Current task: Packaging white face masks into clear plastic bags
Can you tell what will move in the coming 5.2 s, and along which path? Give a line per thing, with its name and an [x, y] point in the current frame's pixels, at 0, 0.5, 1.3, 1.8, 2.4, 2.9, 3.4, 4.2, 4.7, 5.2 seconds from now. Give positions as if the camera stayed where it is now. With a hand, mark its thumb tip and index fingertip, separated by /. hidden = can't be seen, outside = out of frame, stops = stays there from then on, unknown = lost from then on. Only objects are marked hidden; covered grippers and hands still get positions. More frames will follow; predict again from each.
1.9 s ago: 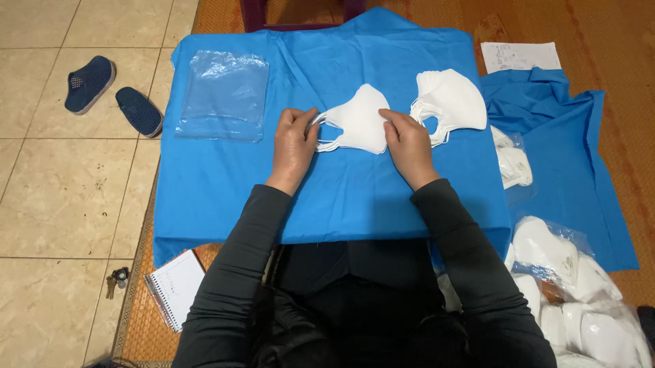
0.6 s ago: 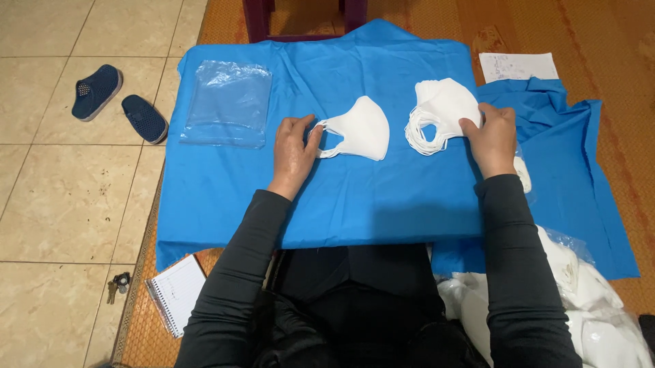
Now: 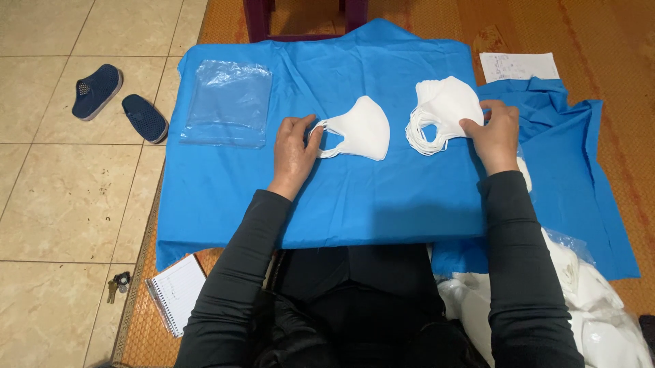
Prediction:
white face mask: [453, 104] [456, 103] [462, 104] [389, 102] [363, 126] stops
white face mask: hidden hidden hidden [453, 104] [453, 104] [453, 104] [453, 104] [453, 104] [458, 104] [412, 91]
left hand: [319, 128]/[313, 118] [318, 131]/[313, 119] [318, 131]/[314, 117] [332, 145]/[322, 97] [318, 128]/[321, 117] [316, 135]/[318, 121] [316, 123]/[311, 114] [311, 123]/[313, 117] [310, 124]/[312, 118] [337, 144]/[325, 103]
right hand: [464, 119]/[485, 105] [476, 112]/[484, 112] [492, 109]/[493, 104] [425, 114]/[429, 104] [388, 135]/[386, 116] [386, 137]/[378, 128] [428, 118]/[427, 104] [460, 116]/[484, 106] [471, 115]/[487, 106] [442, 99]/[439, 96]

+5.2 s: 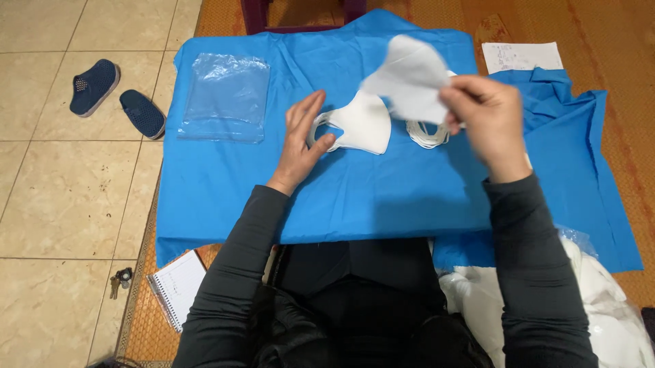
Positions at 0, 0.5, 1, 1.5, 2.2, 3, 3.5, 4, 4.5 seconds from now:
white face mask: [411, 82] [363, 112] [359, 121] [360, 121] [360, 125] [360, 125] [360, 125] [360, 125] hidden
white face mask: hidden [454, 101] [454, 101] [454, 101] [454, 101] [453, 98] [458, 94] [404, 93] [363, 113]
left hand: [336, 138]/[324, 96] [316, 121]/[310, 97] [315, 125]/[317, 109] [317, 132]/[316, 116] [302, 110]/[310, 102] [303, 109]/[310, 104] [305, 112]/[310, 106] [323, 127]/[312, 87] [315, 122]/[314, 100]
right hand: [443, 90]/[441, 87] [393, 124]/[401, 94] [386, 133]/[384, 110] [384, 134]/[378, 121] [466, 108]/[489, 83] [465, 112]/[486, 95] [482, 97]/[488, 96] [438, 100]/[442, 82] [386, 125]/[396, 94]

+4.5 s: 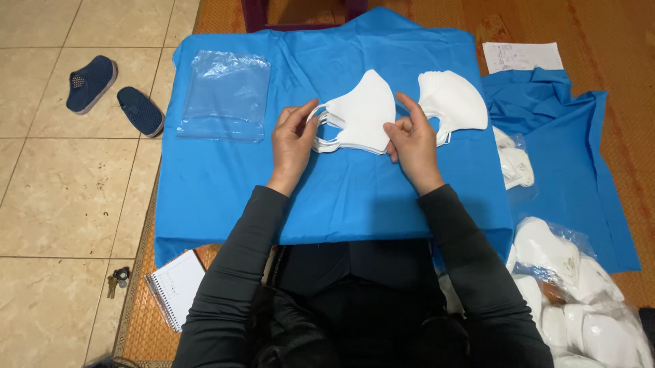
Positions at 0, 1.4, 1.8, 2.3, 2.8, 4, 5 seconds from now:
white face mask: [455, 101] [455, 101] [455, 101] [455, 101] [458, 96] [372, 110] [362, 121]
right hand: [388, 125]/[397, 93] [387, 132]/[386, 118] [464, 106]/[474, 86] [465, 111]/[485, 100] [468, 108]/[485, 98] [401, 121]/[408, 92] [387, 129]/[383, 113]

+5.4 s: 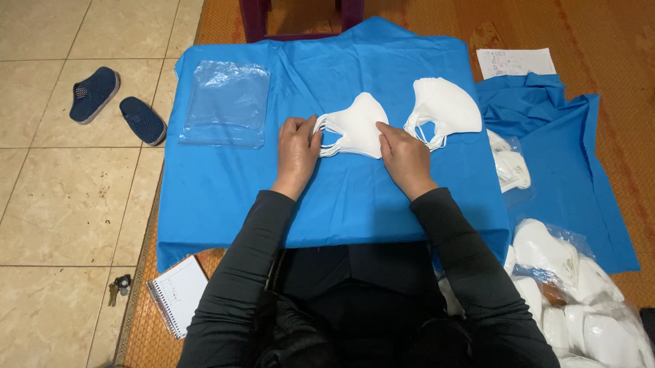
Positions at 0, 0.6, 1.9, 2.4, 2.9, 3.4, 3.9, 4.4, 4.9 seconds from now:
white face mask: [449, 105] [449, 105] [449, 105] [448, 102] [410, 80] [368, 113] [362, 123] stops
left hand: [318, 133]/[315, 118] [326, 130]/[313, 110] [322, 119]/[313, 111] [321, 118]/[312, 111] [326, 123]/[319, 91] [321, 121]/[315, 99] [318, 125]/[318, 108] [319, 131]/[318, 115] [323, 132]/[316, 113]
right hand: [383, 136]/[378, 124] [383, 136]/[377, 124] [461, 111]/[478, 91] [463, 112]/[476, 94] [437, 83]/[435, 82] [397, 119]/[400, 92] [388, 130]/[386, 109] [385, 131]/[380, 114] [387, 134]/[381, 120]

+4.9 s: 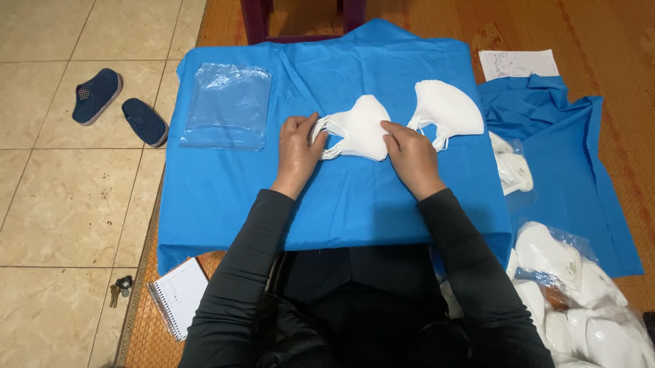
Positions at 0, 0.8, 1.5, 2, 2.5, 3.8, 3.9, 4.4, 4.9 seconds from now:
white face mask: [450, 108] [450, 108] [451, 104] [383, 106] [363, 125] stops
left hand: [323, 133]/[316, 114] [314, 118]/[310, 111] [316, 119]/[311, 110] [327, 137]/[325, 97] [316, 127]/[313, 105] [319, 124]/[308, 110] stops
right hand: [387, 135]/[382, 121] [461, 117]/[479, 91] [466, 113]/[474, 96] [417, 103]/[418, 84] [390, 127]/[394, 102] [436, 114]/[441, 89] [453, 116]/[462, 88] [455, 120]/[474, 91] [454, 120]/[472, 92]

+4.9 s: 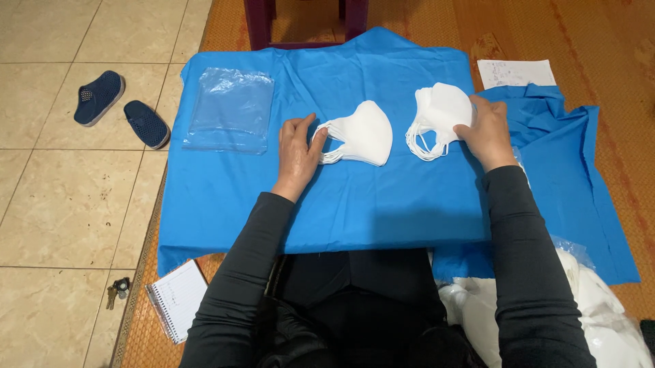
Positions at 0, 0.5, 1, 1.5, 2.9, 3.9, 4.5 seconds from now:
white face mask: [449, 108] [448, 100] [371, 116] [365, 130] stops
left hand: [325, 130]/[314, 116] [329, 132]/[316, 115] [336, 143]/[320, 101] [323, 130]/[320, 109] [328, 135]/[314, 115] [319, 124]/[312, 114] [319, 124]/[311, 114]
right hand: [456, 127]/[474, 99] [471, 93]/[476, 90] [401, 118]/[403, 106] [393, 133]/[396, 112] [404, 134]/[401, 118] [453, 126]/[474, 97] [453, 124]/[468, 98]

